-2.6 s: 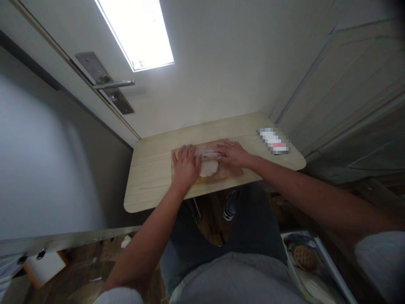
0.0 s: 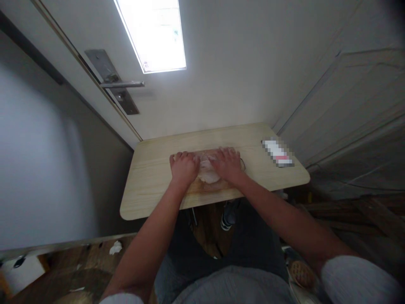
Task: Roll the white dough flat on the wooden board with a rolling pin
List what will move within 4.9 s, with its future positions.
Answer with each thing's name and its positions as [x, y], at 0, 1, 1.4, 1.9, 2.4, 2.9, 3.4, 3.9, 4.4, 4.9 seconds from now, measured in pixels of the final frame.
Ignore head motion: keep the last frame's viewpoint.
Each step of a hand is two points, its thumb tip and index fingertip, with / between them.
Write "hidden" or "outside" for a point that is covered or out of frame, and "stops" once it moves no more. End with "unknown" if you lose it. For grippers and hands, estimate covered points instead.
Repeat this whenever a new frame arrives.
wooden rolling pin: [207, 164] [223, 173] [221, 164] [221, 177] [221, 169] [221, 163] [222, 177] [221, 178] [220, 163] [221, 165]
left hand: [197, 158]/[193, 159] [211, 156]/[206, 153] [209, 147]/[204, 148] [206, 165]/[201, 159] [204, 156]/[203, 150] [206, 149]/[203, 145] [205, 167]/[204, 158] [204, 170]/[202, 159] [204, 152]/[203, 146] [205, 154]/[204, 148]
right hand: [212, 159]/[215, 151] [239, 165]/[242, 172] [238, 155]/[240, 162] [237, 173]/[240, 176] [238, 165]/[241, 172] [239, 155]/[240, 163] [241, 176]/[239, 176] [240, 175]/[239, 175] [238, 153]/[238, 155] [239, 158]/[239, 162]

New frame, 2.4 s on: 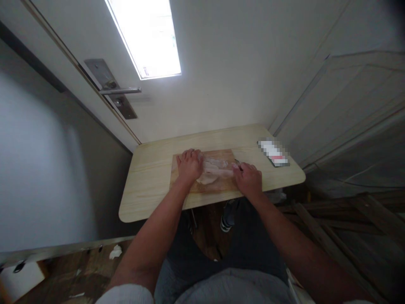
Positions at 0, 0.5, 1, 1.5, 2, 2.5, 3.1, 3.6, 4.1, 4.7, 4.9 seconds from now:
wooden rolling pin: [218, 171] [218, 164] [219, 178] [218, 178] [217, 165] [218, 167] [216, 169] [213, 162] [216, 170] [216, 166] [213, 165]
left hand: [201, 158]/[200, 152] [202, 151]/[201, 147] [201, 169]/[201, 160] [201, 171]/[199, 161] [201, 154]/[200, 148] [202, 156]/[201, 150] [200, 161]/[199, 154] [201, 147]/[200, 144] [202, 157]/[201, 152] [204, 152]/[203, 147] [205, 147]/[204, 145]
right hand: [234, 166]/[237, 173] [234, 156]/[236, 164] [237, 177]/[236, 176] [236, 176]/[236, 176] [234, 155]/[234, 156] [235, 159]/[236, 162] [229, 167]/[232, 164] [229, 152]/[231, 156] [232, 170]/[230, 165] [228, 167]/[229, 162] [228, 163]/[228, 161]

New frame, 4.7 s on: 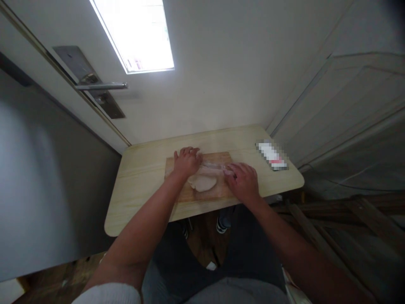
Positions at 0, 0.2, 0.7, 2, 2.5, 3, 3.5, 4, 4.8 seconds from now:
wooden rolling pin: [213, 171] [210, 170] [212, 168] [219, 169] [212, 174] [211, 175] [213, 169] [214, 180] [211, 167]
left hand: [200, 156]/[199, 150] [201, 151]/[200, 147] [199, 146]/[198, 147] [194, 176]/[192, 172] [183, 162]/[183, 159] [199, 163]/[199, 157] [202, 154]/[201, 149] [201, 171]/[200, 162] [201, 154]/[199, 148]
right hand: [226, 172]/[227, 167] [226, 168]/[225, 165] [221, 174]/[224, 166] [229, 180]/[233, 177] [221, 182]/[224, 174] [223, 172]/[226, 170] [228, 158]/[227, 158] [231, 178]/[227, 169] [225, 156]/[225, 148]

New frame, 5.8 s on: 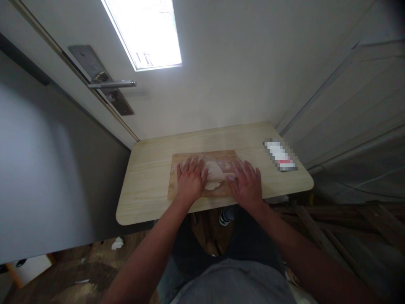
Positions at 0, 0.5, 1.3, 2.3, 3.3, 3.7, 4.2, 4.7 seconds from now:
wooden rolling pin: [215, 177] [215, 165] [216, 179] [215, 163] [216, 161] [216, 161] [217, 171] [217, 180]
left hand: [206, 171]/[204, 160] [206, 154]/[204, 148] [208, 180]/[205, 166] [207, 151]/[206, 145] [210, 146]/[208, 142] [209, 148]/[207, 143] [210, 167]/[207, 158] [209, 187]/[207, 172]
right hand: [229, 177]/[232, 164] [224, 157]/[229, 150] [229, 186]/[234, 169] [223, 156]/[226, 151] [225, 154]/[228, 148] [225, 154]/[227, 148] [227, 177]/[231, 164] [231, 196]/[233, 178]

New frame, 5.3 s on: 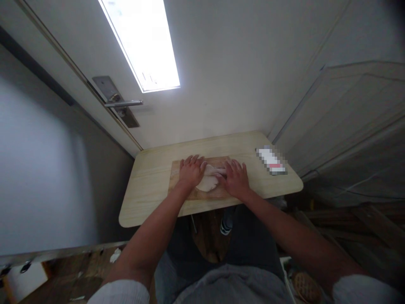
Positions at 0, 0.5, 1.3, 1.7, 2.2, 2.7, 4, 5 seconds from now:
wooden rolling pin: [214, 170] [223, 160] [225, 165] [222, 165] [216, 166] [205, 175] [210, 172] [210, 174]
left hand: [205, 165]/[204, 159] [189, 158]/[190, 155] [200, 162]/[200, 163] [197, 182]/[189, 173] [203, 188]/[194, 178] [183, 163]/[184, 162] [202, 155]/[199, 157] [204, 162]/[203, 157]
right hand: [217, 176]/[223, 164] [227, 170]/[231, 164] [230, 178]/[234, 174] [228, 177]/[232, 176] [222, 177]/[226, 176] [214, 184]/[217, 177] [220, 161]/[224, 156] [219, 171]/[222, 163]

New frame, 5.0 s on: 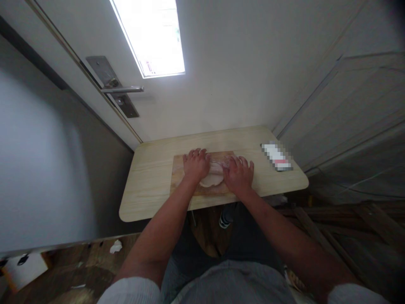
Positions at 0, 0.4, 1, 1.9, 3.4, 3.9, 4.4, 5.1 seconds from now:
wooden rolling pin: [214, 169] [215, 164] [216, 166] [216, 164] [216, 166] [219, 175] [216, 166] [213, 159]
left hand: [208, 156]/[207, 150] [211, 148]/[209, 146] [210, 152]/[207, 149] [209, 154]/[207, 149] [211, 160]/[208, 155] [214, 177]/[208, 164] [211, 159]/[208, 152] [208, 147]/[205, 144]
right hand: [224, 165]/[227, 158] [225, 155]/[226, 150] [225, 159]/[228, 154] [224, 158]/[226, 150] [225, 163]/[226, 155] [229, 180]/[232, 166] [224, 161]/[226, 154] [219, 148]/[222, 142]

